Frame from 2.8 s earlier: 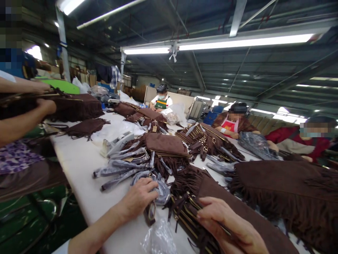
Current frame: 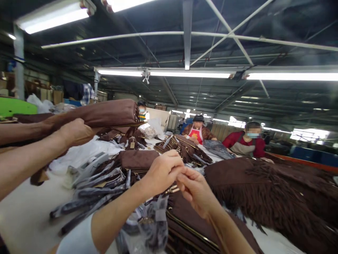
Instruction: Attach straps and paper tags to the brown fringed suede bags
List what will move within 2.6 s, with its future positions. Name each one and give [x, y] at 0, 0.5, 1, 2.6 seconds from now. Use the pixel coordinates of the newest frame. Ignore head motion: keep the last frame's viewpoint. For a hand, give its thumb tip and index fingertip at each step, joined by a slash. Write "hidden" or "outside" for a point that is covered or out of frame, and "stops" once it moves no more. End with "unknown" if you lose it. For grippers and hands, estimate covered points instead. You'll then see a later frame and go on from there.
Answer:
coiled strap in plastic wrap: [153, 224] outside [271, 253] [210, 224]
brown fringed suede bag: [203, 217] [209, 220] [212, 215] [204, 199]
left hand: [184, 168]/[183, 177] [179, 224]/[180, 222] [187, 200]/[195, 208] [193, 191]/[202, 191]
right hand: [176, 176]/[176, 179] outside [295, 186]/[298, 184] [242, 188]/[243, 190]

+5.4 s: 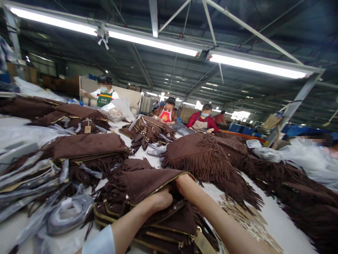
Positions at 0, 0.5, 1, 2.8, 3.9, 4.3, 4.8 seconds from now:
left hand: [171, 200]/[178, 188] [171, 190]/[175, 186] [170, 193]/[173, 191] unknown
right hand: [176, 183]/[169, 173] [180, 187]/[170, 176] [178, 191]/[165, 190] [181, 197]/[178, 201] [179, 193]/[180, 193] [179, 192]/[181, 194] [178, 196]/[178, 200]

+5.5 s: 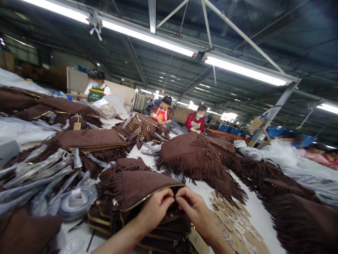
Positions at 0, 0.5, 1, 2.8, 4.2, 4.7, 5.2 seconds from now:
brown fringed suede bag: [140, 186] [141, 186] [140, 187] hidden [142, 200] [139, 194] [141, 196]
right hand: [178, 197]/[177, 203] [180, 200]/[180, 203] [177, 199]/[175, 200] [199, 203]/[198, 193] [104, 251]/[110, 242] [120, 215]/[114, 229] [118, 212]/[114, 228]

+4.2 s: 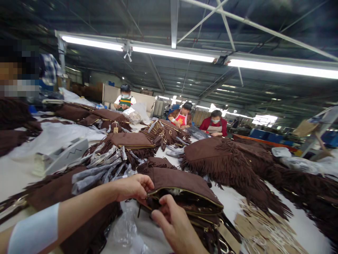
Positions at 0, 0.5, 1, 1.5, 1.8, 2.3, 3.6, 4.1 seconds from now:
brown fringed suede bag: [177, 185] [174, 181] [176, 181] [172, 174] [172, 176] [172, 179] [171, 177] [171, 177]
brown paper tag with white string: hidden hidden hidden hidden [245, 221] [244, 225] [203, 220] [176, 206]
left hand: [144, 200]/[152, 191] [147, 194]/[155, 188] [157, 189]/[149, 196] [146, 173]/[137, 180] [139, 163]/[135, 169] [156, 192]/[173, 187] [174, 192]/[171, 200] [206, 183]/[203, 190]
right hand: [154, 213]/[157, 209] [162, 192]/[158, 201] [161, 190]/[159, 200] [223, 194]/[224, 200] [244, 216]/[242, 226] [241, 231]/[242, 230] [197, 207]/[207, 224] [209, 188]/[200, 183]

